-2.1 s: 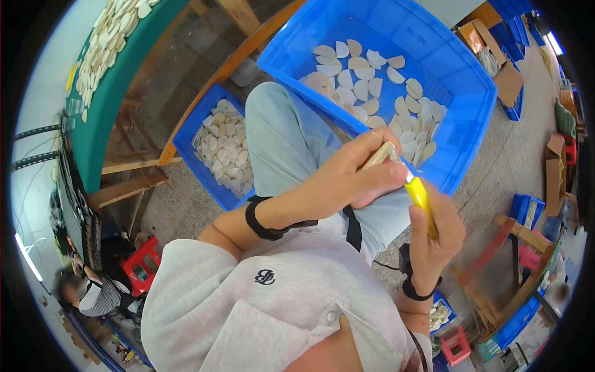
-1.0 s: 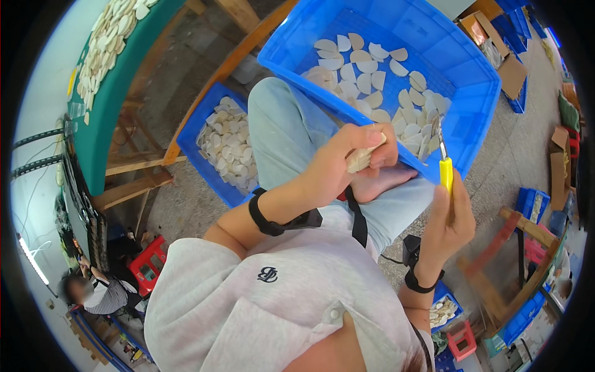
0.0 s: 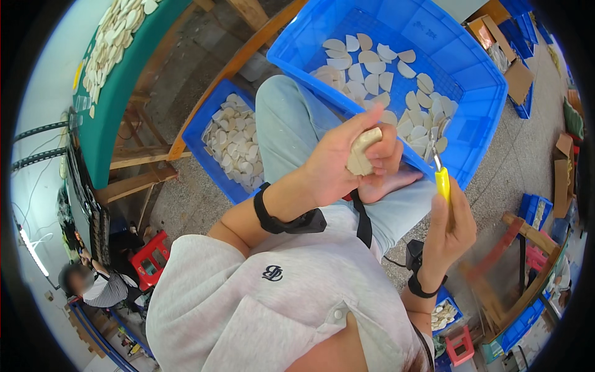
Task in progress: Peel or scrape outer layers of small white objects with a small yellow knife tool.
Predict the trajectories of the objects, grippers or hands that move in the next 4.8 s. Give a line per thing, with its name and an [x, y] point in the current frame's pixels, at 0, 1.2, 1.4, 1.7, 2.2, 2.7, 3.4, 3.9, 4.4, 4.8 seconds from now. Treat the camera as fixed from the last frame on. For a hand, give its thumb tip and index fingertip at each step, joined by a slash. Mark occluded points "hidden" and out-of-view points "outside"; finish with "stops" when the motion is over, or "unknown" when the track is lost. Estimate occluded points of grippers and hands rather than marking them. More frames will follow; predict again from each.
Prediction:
yellow utility knife: [442, 180] [414, 185] [430, 183] [453, 182] [448, 183] [411, 185] [421, 181] [430, 181] [408, 185] [406, 186]
cream half-round piece: [362, 153] [374, 157] [374, 159] [362, 156] [360, 155] [375, 158] [370, 154] [359, 149] [367, 157] [364, 158]
left hand: [370, 105]/[365, 154] [407, 167]/[388, 165] [407, 168]/[383, 172] [375, 121]/[368, 160] [368, 111]/[366, 158] [402, 168]/[391, 157] [397, 157]/[384, 159] [361, 107]/[364, 153] [397, 166]/[382, 162] [393, 167]/[377, 166]
right hand: [435, 194]/[447, 175] [407, 199]/[425, 173] [415, 196]/[431, 173] [443, 197]/[455, 179] [441, 196]/[452, 178] [403, 200]/[423, 172] [410, 194]/[426, 170] [424, 194]/[440, 171] [401, 200]/[419, 172] [401, 201]/[417, 172]

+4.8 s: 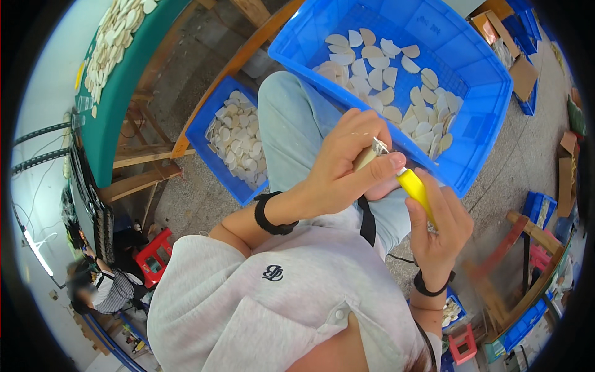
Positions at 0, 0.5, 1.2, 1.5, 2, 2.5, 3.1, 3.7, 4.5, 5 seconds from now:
yellow utility knife: [411, 184] [453, 174] [446, 184] [448, 182] [442, 169] [413, 190] [410, 189] [405, 190] [442, 174] [439, 165]
cream half-round piece: [367, 156] [378, 140] [375, 186] [380, 201] [397, 172] [380, 154] [378, 156] [368, 163] [363, 169] [341, 138]
left hand: [398, 165]/[381, 164] [383, 140]/[377, 163] [364, 104]/[374, 201] [385, 125]/[383, 212] [406, 176]/[398, 191] [396, 172]/[396, 159] [398, 168]/[383, 165] [393, 172]/[374, 169] [371, 137]/[367, 172] [341, 111]/[368, 120]
right hand: [405, 199]/[422, 170] [442, 190]/[458, 170] [413, 196]/[422, 172] [407, 199]/[404, 192] [436, 180]/[432, 172] [408, 205]/[425, 175] [407, 205]/[422, 178] [402, 207]/[417, 180] [438, 187]/[449, 170] [438, 178]/[442, 163]

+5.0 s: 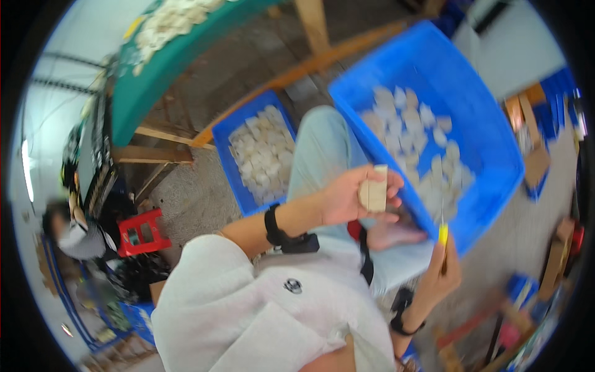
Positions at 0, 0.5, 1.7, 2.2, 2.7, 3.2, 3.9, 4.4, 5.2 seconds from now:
yellow utility knife: [443, 234] [436, 222] [461, 244] [472, 249] [462, 241] [447, 237] [421, 245] [418, 240] [416, 237]
white half-round piece: [407, 142] [407, 142] [407, 142] [454, 174] [438, 226] [422, 207] [403, 211] [395, 211] [405, 201]
left hand: [381, 169]/[400, 183] [198, 5]/[214, 2] [397, 150]/[399, 136] [452, 177]/[449, 170] [439, 239]/[457, 199] [418, 220]/[424, 218] [415, 224]/[408, 217] [413, 224]/[400, 216] [411, 200]/[413, 208]
right hand: [440, 244]/[446, 233] [431, 230]/[437, 220] [459, 252]/[462, 247] [462, 248]/[474, 242] [439, 239]/[439, 236] [440, 248]/[446, 239] [415, 256]/[433, 239] [411, 252]/[430, 237] [412, 250]/[428, 234]

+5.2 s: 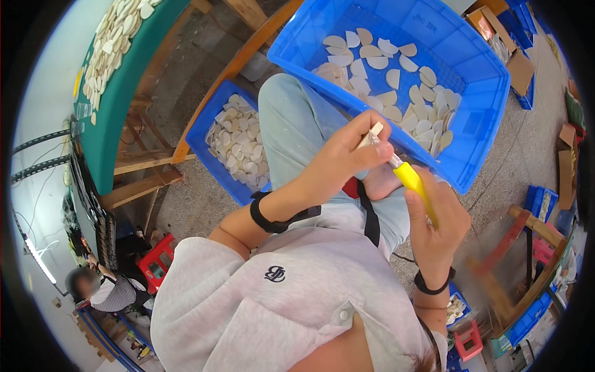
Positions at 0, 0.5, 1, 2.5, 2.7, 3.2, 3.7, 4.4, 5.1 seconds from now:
yellow utility knife: [407, 176] [406, 177] hidden [399, 183] [412, 171] [431, 170] [430, 170] [405, 177] [407, 183]
white half-round piece: [370, 137] [367, 147] [364, 152] [356, 161] [356, 149] [349, 149] [354, 149] [370, 138] [365, 151]
left hand: [381, 134]/[390, 143] [390, 154]/[382, 148] [389, 160]/[377, 153] [385, 160]/[369, 156] [380, 149]/[369, 152] [357, 109]/[352, 148] [357, 111]/[361, 150] [368, 133]/[385, 147] [387, 160]/[379, 151]

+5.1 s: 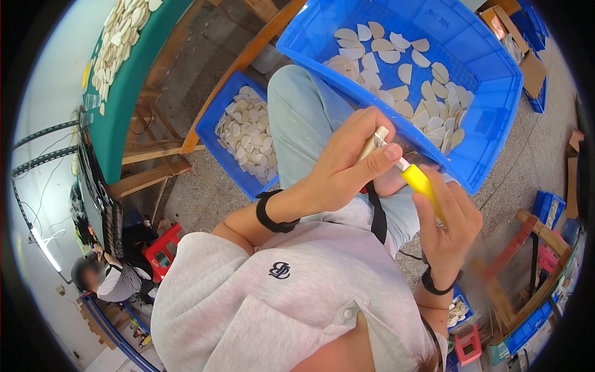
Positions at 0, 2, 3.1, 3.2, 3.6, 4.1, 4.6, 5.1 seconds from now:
yellow utility knife: [416, 179] [453, 147] [488, 175] [487, 176] [486, 178] [479, 147] [461, 152] [457, 165]
white half-round piece: [373, 143] [140, 18] hidden hidden hidden hidden hidden hidden
white half-round piece: hidden hidden hidden hidden hidden [445, 113] [421, 159] [381, 138]
left hand: [394, 154]/[388, 144] [121, 27]/outside [396, 90]/[394, 87] [378, 96]/[378, 94] [399, 100]/[398, 95] [447, 110]/[434, 105] [424, 168]/[450, 129] [394, 103]/[392, 143]
right hand: [412, 197]/[429, 167] [438, 140]/[435, 162] [476, 173]/[470, 173] [475, 174]/[470, 173] [477, 170]/[472, 172] [456, 144]/[455, 138] [433, 157]/[435, 158] [445, 182]/[445, 167]

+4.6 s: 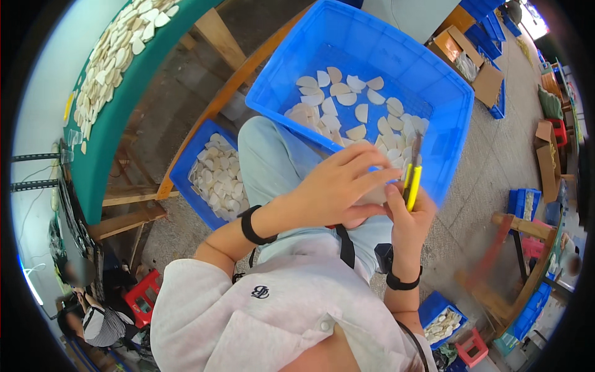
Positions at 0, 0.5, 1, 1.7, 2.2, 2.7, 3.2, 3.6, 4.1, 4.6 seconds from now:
yellow utility knife: [412, 179] [407, 191] [380, 208] [377, 207] [375, 208] [373, 206] [400, 189] [393, 194] [374, 204] [379, 194]
white half-round piece: [376, 191] [337, 179] [349, 177] [340, 186] [340, 182] [338, 187] [330, 184] [326, 180] [343, 171] [335, 179]
left hand: [378, 198]/[396, 162] [345, 149]/[347, 182] [366, 195]/[358, 178] [364, 192]/[352, 190] [361, 189]/[353, 181] [360, 190]/[347, 187] [343, 163]/[343, 185] [320, 137]/[331, 178] [356, 184]/[359, 175] [357, 183]/[354, 175]
right hand: [387, 187]/[389, 188] [398, 207]/[397, 194] [378, 222]/[391, 194] [377, 222]/[388, 196] [374, 223]/[386, 197] [374, 223]/[383, 198] [395, 203]/[406, 183] [394, 205]/[401, 188] [373, 219]/[384, 193] [375, 210]/[389, 186]

